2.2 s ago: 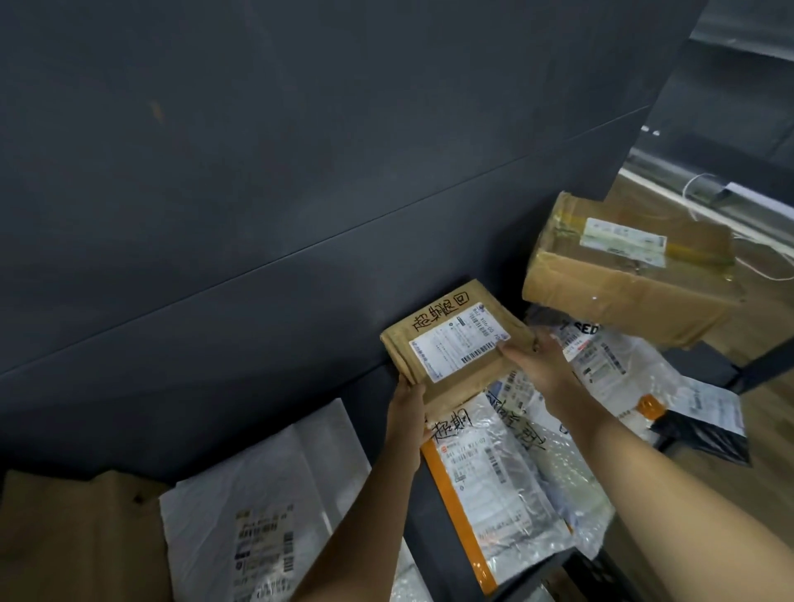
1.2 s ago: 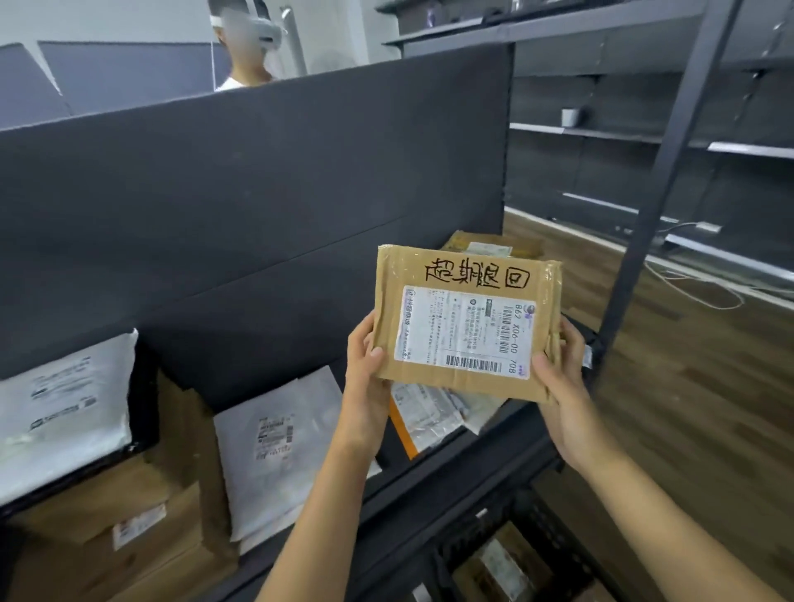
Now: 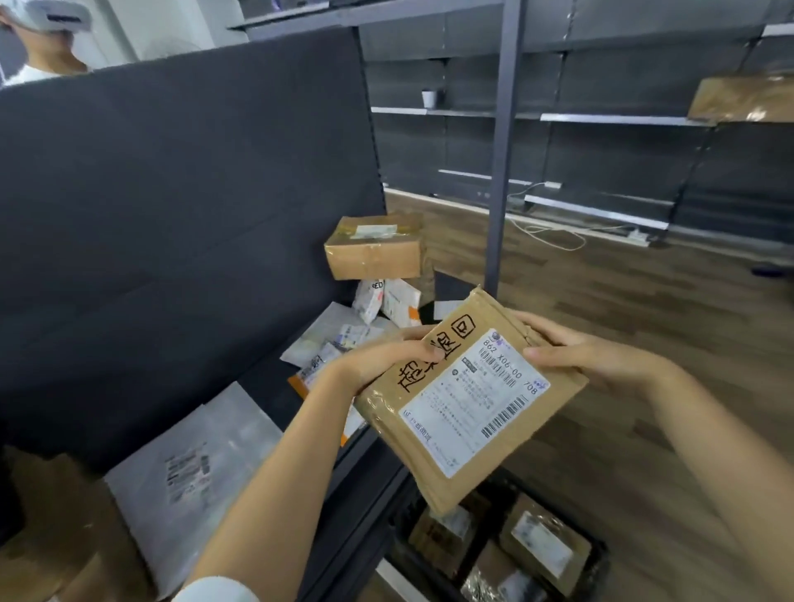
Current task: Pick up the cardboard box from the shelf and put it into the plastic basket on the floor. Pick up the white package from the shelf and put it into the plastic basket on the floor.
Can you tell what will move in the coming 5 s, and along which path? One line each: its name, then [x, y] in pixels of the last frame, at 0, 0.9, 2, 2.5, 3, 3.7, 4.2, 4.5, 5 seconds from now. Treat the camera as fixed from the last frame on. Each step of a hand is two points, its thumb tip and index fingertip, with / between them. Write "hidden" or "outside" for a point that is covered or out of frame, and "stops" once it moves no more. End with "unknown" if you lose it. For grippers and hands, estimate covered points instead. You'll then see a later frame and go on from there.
flat cardboard box with handwriting: [469, 397] [523, 567] [515, 586] [497, 563] stops
white mailer with orange stripe: [323, 376] [323, 376] [323, 376] [323, 376] [323, 376] [327, 387] [321, 393] [319, 373] [412, 399]
left hand: [444, 354]/[463, 344] [483, 516]/[486, 518] [474, 559]/[467, 548] unknown
right hand: [511, 368]/[494, 316] [548, 581]/[552, 576] outside/[539, 599] unknown

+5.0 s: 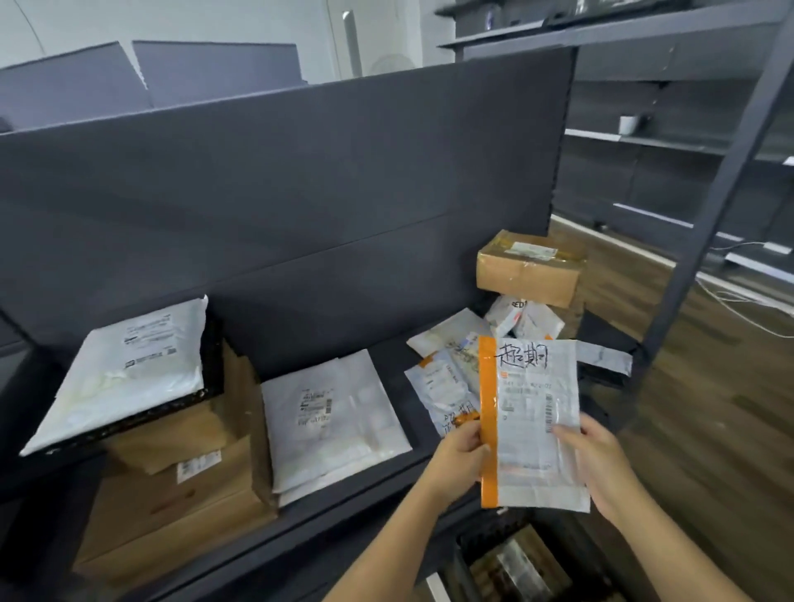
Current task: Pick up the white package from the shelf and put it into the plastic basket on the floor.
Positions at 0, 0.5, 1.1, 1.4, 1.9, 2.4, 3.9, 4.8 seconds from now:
white mailer with orange stripe: [531, 423] [501, 412] [489, 421] [464, 409] [461, 415] [532, 500] [536, 539] [536, 517]
left hand: [486, 448]/[509, 433] [454, 420]/[469, 406] [458, 444]/[465, 414] [432, 435]/[438, 412] [428, 437]/[438, 415] [497, 508]/[503, 490] [504, 559]/[505, 544] [494, 560]/[485, 537]
right hand: [551, 428]/[542, 414] [522, 409]/[515, 398] [516, 426]/[511, 414] [491, 415]/[486, 400] [491, 425]/[484, 414] [559, 541]/[559, 531] [528, 590]/[536, 592] [520, 598]/outside

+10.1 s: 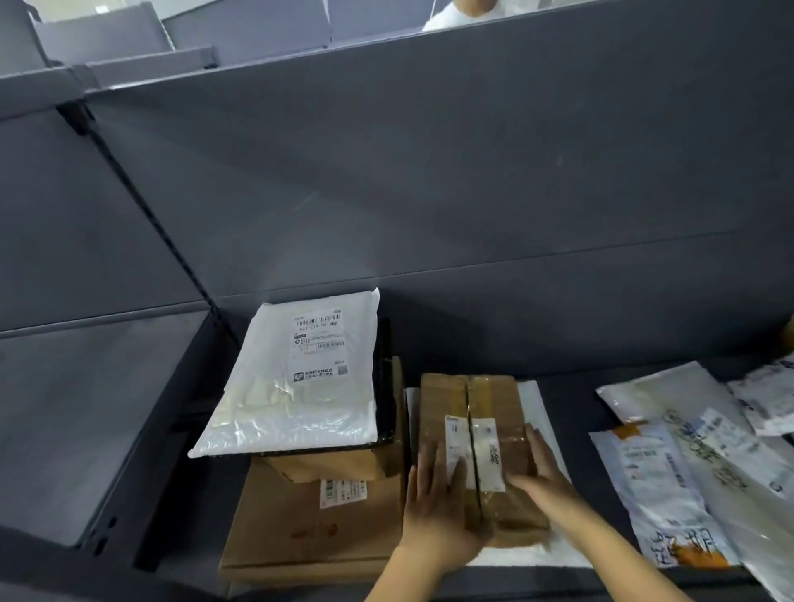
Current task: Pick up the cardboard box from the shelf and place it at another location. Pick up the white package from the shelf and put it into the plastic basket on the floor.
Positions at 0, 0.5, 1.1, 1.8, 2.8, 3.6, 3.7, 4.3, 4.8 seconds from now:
cardboard box with yellow tape: [478, 457] [449, 418] [451, 410] stops
white mailer with orange tape and handwriting: [661, 494] [661, 494] [661, 494] [661, 494] [661, 503] [688, 467] [682, 471] outside outside
left hand: [493, 526]/[461, 465] [471, 473]/[466, 425] [510, 470]/[481, 402] [637, 520]/[629, 453] [637, 495]/[625, 498] [647, 454]/[692, 459] [637, 457]/[683, 464] [658, 573]/[688, 597] outside
right hand: [497, 468]/[520, 423] [482, 444]/[478, 403] [557, 475]/[559, 449] outside [701, 541]/[727, 515] [768, 477]/[752, 450] [766, 479]/[747, 453] outside outside

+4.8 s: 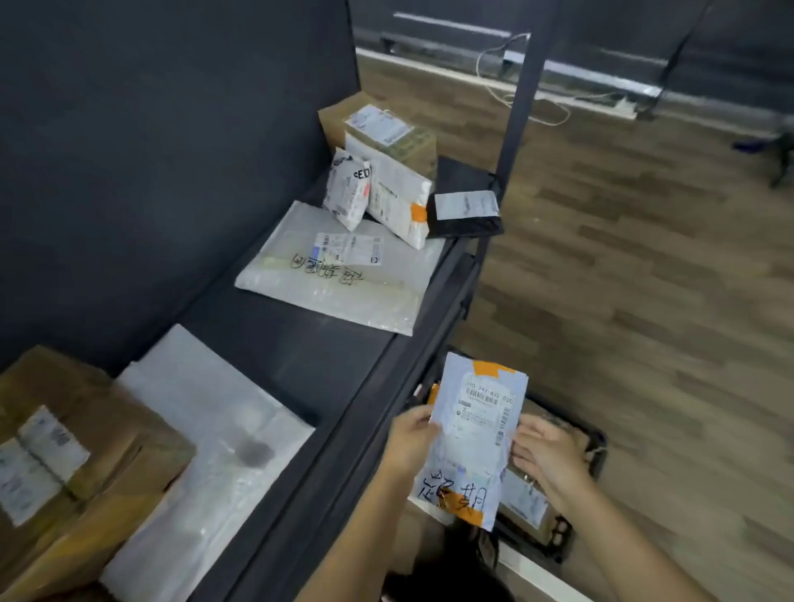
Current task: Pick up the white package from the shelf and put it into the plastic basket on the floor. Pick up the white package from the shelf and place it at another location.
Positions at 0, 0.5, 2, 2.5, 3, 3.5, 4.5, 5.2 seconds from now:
white mailer with orange tape and handwriting: [471, 439] [459, 426] [453, 401] stops
white mailer with orange tab: [395, 195] [395, 195] [395, 195] [395, 195] [395, 195] [393, 196] [274, 194] [48, 302]
left hand: [434, 432]/[454, 416] [436, 417]/[438, 406] [457, 396]/[449, 392] [450, 285]/[430, 284] [372, 208]/[350, 203] [351, 216]/[335, 209] [244, 258]/[247, 241] outside
right hand: [511, 432]/[503, 421] [482, 422]/[478, 416] [470, 405]/[470, 400] [456, 286]/[478, 274] [411, 216]/[430, 198] [410, 213]/[414, 221] [353, 240]/[347, 217] [91, 354]/[48, 351]

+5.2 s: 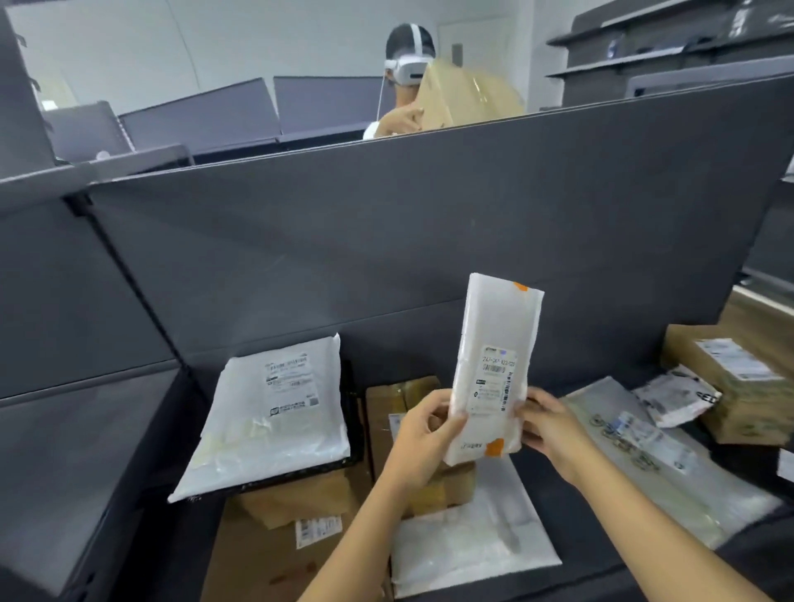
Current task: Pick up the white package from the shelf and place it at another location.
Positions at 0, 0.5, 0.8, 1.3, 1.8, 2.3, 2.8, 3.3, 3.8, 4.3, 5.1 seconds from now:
white mailer with orange tab: [495, 367] [434, 400] [414, 410] [405, 430] [388, 421] stops
small white pouch with black lettering: [677, 396] [677, 396] [677, 396] [677, 396] [677, 396] [677, 396] [677, 396] [675, 390] [670, 376] [638, 389] [458, 366]
left hand: [464, 408]/[472, 396] [413, 427]/[383, 404] [424, 445]/[381, 414] [416, 458]/[378, 428] [554, 411]/[521, 376] [683, 415]/[647, 377] [664, 415]/[638, 386] [635, 407]/[613, 382] [632, 381]/[602, 359] [599, 375]/[602, 370] [427, 362]/[439, 369]
right hand: [516, 406]/[504, 393] [458, 411]/[453, 398] [439, 418]/[440, 401] [420, 454]/[424, 432] [627, 426]/[652, 403] outside [688, 415]/[681, 410] [666, 402]/[660, 394] [691, 390]/[692, 377] [663, 378]/[670, 338] [479, 363]/[465, 354]

